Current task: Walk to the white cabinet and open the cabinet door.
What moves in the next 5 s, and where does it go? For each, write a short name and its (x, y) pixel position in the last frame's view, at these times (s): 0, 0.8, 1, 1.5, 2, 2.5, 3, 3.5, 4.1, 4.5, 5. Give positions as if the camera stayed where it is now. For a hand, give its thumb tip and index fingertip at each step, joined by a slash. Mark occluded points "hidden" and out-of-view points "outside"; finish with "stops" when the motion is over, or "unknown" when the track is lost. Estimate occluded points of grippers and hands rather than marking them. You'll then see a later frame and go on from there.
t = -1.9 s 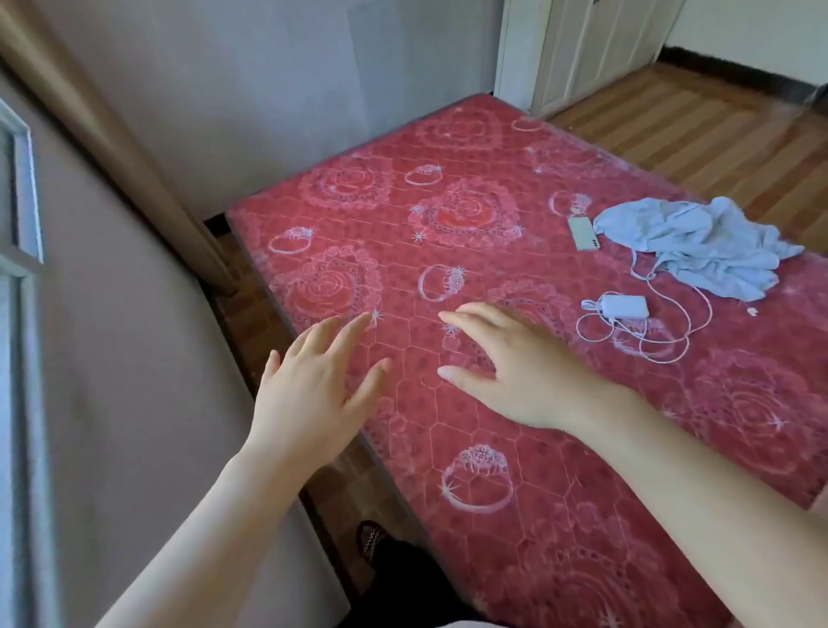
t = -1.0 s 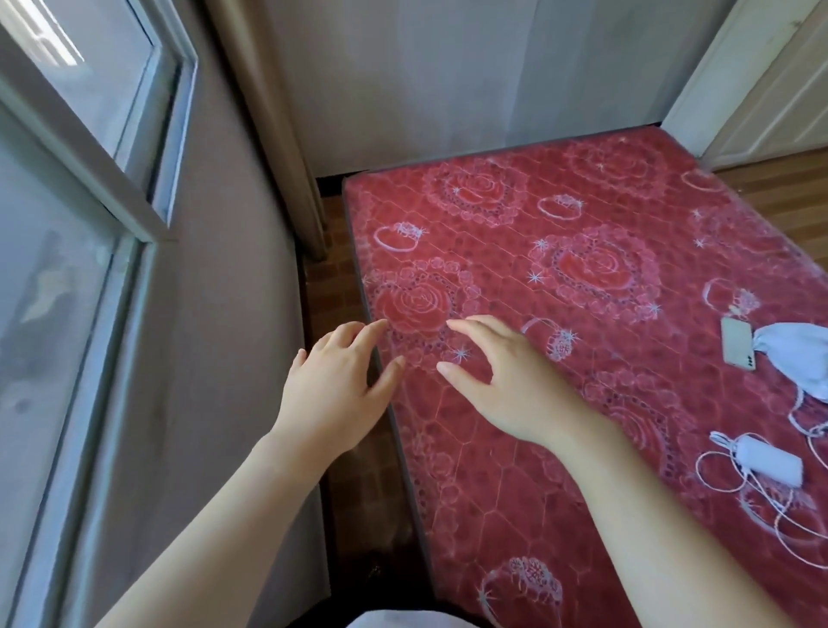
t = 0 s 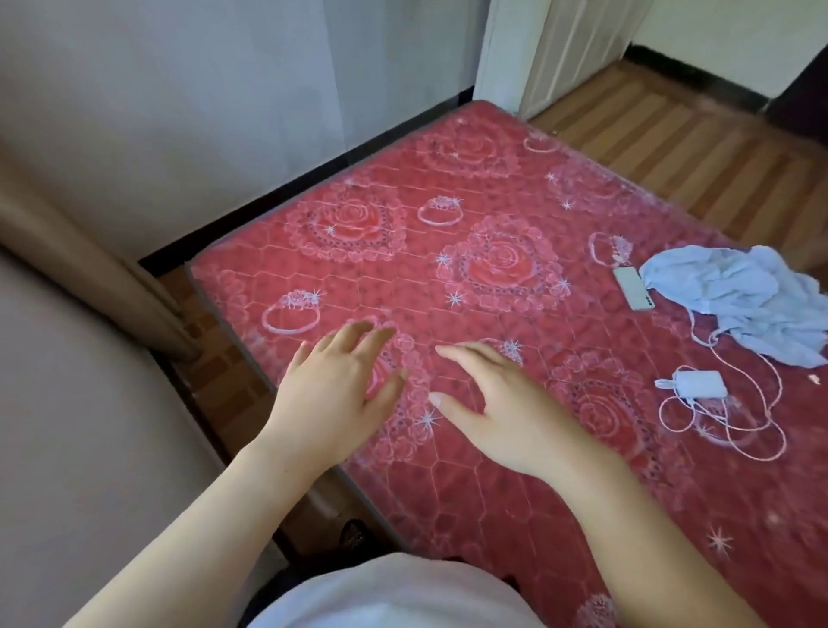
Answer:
left hand: (406, 368)/(393, 323) (282, 192)/(300, 181) (262, 158)/(290, 153) (210, 140)/(222, 130) (164, 80)/(187, 80) (127, 51)/(152, 59) (96, 4)/(118, 9) outside outside outside outside
right hand: (429, 390)/(431, 339) (293, 200)/(311, 174) (270, 171)/(287, 146) (221, 141)/(233, 116) (169, 95)/(193, 75) (136, 66)/(159, 49) (99, 13)/(123, 5) outside outside outside outside

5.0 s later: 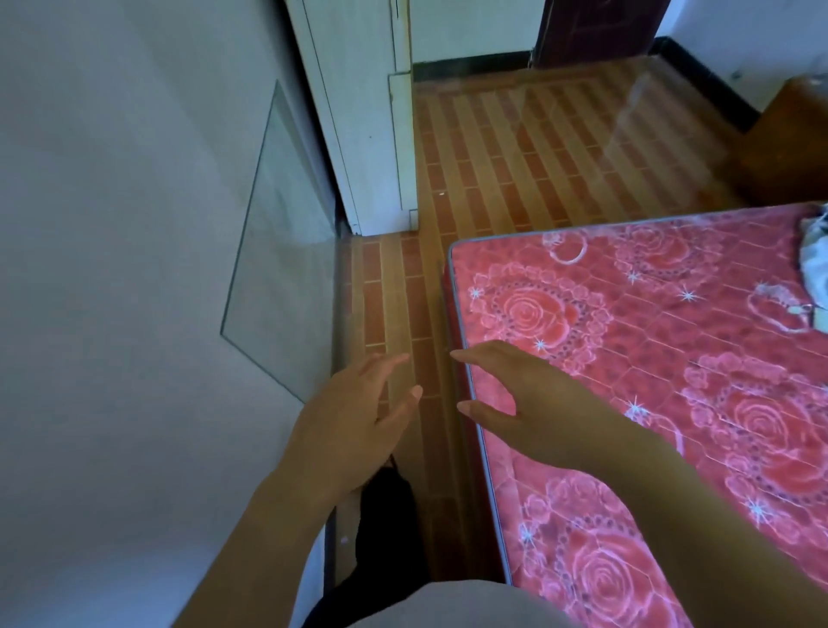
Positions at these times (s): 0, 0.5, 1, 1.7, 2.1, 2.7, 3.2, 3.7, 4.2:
left hand: (425, 386)/(415, 345) (350, 146)/(352, 138) (394, 47)/(396, 49) outside outside outside outside outside outside
right hand: (457, 403)/(444, 345) (367, 162)/(365, 134) (408, 57)/(405, 51) (427, 2)/outside outside outside outside outside outside

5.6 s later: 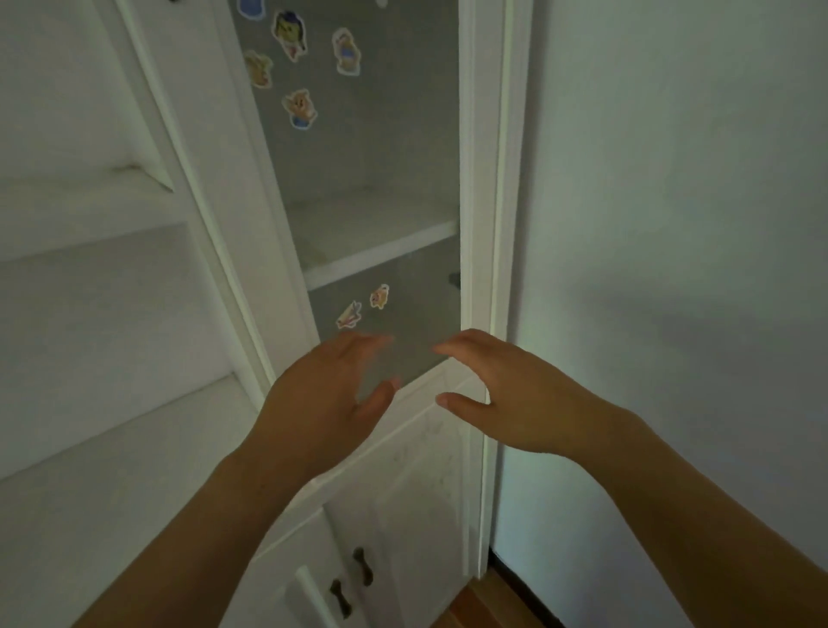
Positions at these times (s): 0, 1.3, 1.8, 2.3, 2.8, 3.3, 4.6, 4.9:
white glass-paneled cabinet door: (362, 168) (362, 168) (362, 168) (362, 168) outside outside outside outside
left hand: (405, 373)/(396, 327) (207, 34)/outside outside outside outside outside outside outside
right hand: (433, 392)/(425, 341) (214, 27)/outside outside outside outside outside outside outside

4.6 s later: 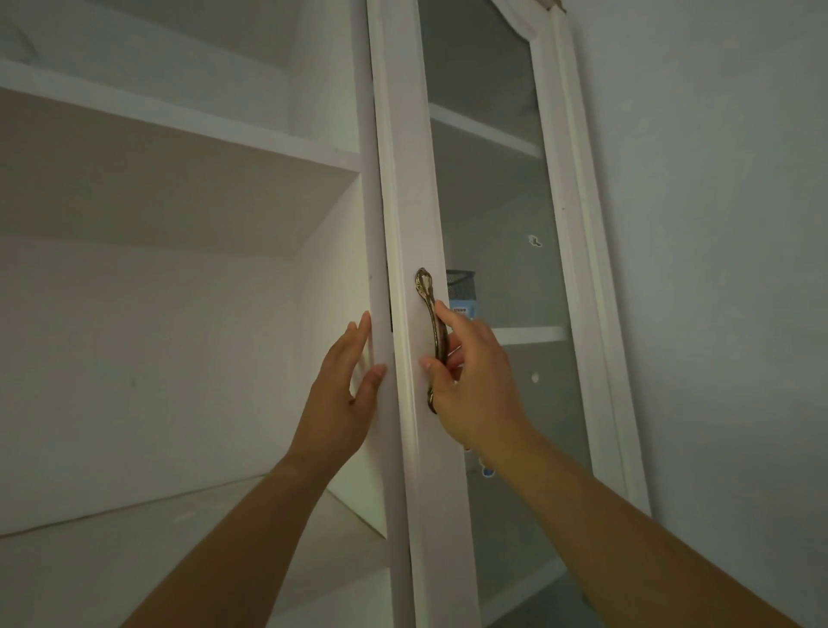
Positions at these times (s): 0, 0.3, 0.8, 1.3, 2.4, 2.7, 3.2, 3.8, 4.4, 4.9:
white glass-paneled cabinet door: (502, 326) (501, 324) (509, 317) (529, 284) (569, 303) (620, 300) (696, 254) (728, 300) (702, 304) (700, 305)
left hand: (384, 361)/(367, 311) (383, 361)/(365, 309) (382, 361)/(365, 309) (381, 359)/(364, 310) (556, 332)/(536, 261) (664, 326)/(641, 245) outside outside outside outside
right hand: (420, 349)/(436, 291) (423, 350)/(436, 291) (424, 351)/(433, 296) (473, 349)/(482, 284) (576, 339)/(586, 267) (713, 357)/(710, 292) outside outside outside outside

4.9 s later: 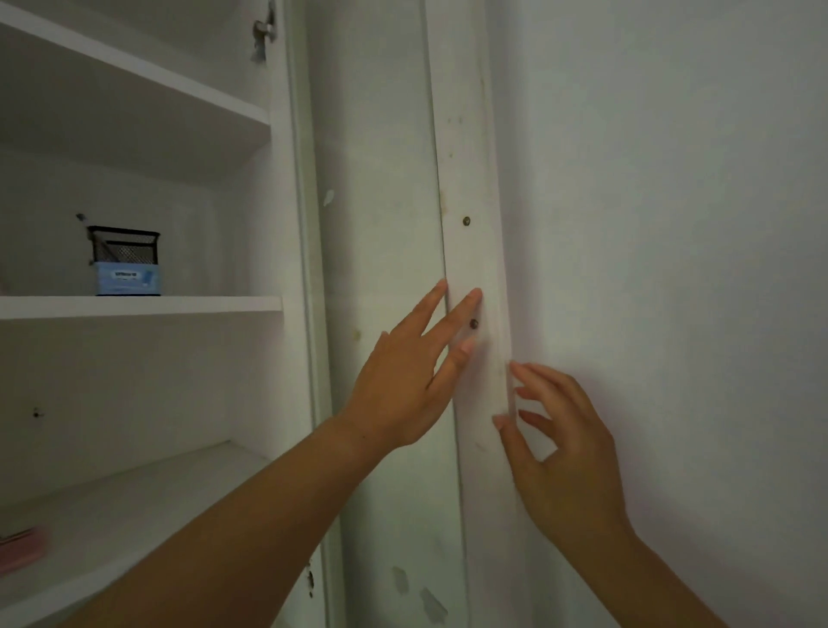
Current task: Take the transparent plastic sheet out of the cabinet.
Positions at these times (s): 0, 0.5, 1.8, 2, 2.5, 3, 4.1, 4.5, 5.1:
white glass-paneled cabinet door: (388, 282) (367, 250) stops
transparent plastic sheet: hidden hidden (208, 271) (208, 271) (208, 271) (212, 262) (217, 227) (205, 219) (198, 409)
left hand: (474, 342)/(476, 289) (278, 340)/(301, 310) (145, 215)/(146, 205) (150, 194)/(152, 183) (126, 190)/(134, 180) (120, 187)/(129, 173) (128, 185)/(138, 172) (128, 189)/(140, 172) (92, 314)/(107, 284)
right hand: (496, 412)/(505, 362) (304, 372)/(320, 324) (192, 231)/(202, 211) (191, 212)/(203, 194) (173, 215)/(185, 193) (191, 212)/(196, 200) (197, 164)/(194, 140) (188, 145)/(183, 116) (178, 318)/(165, 282)

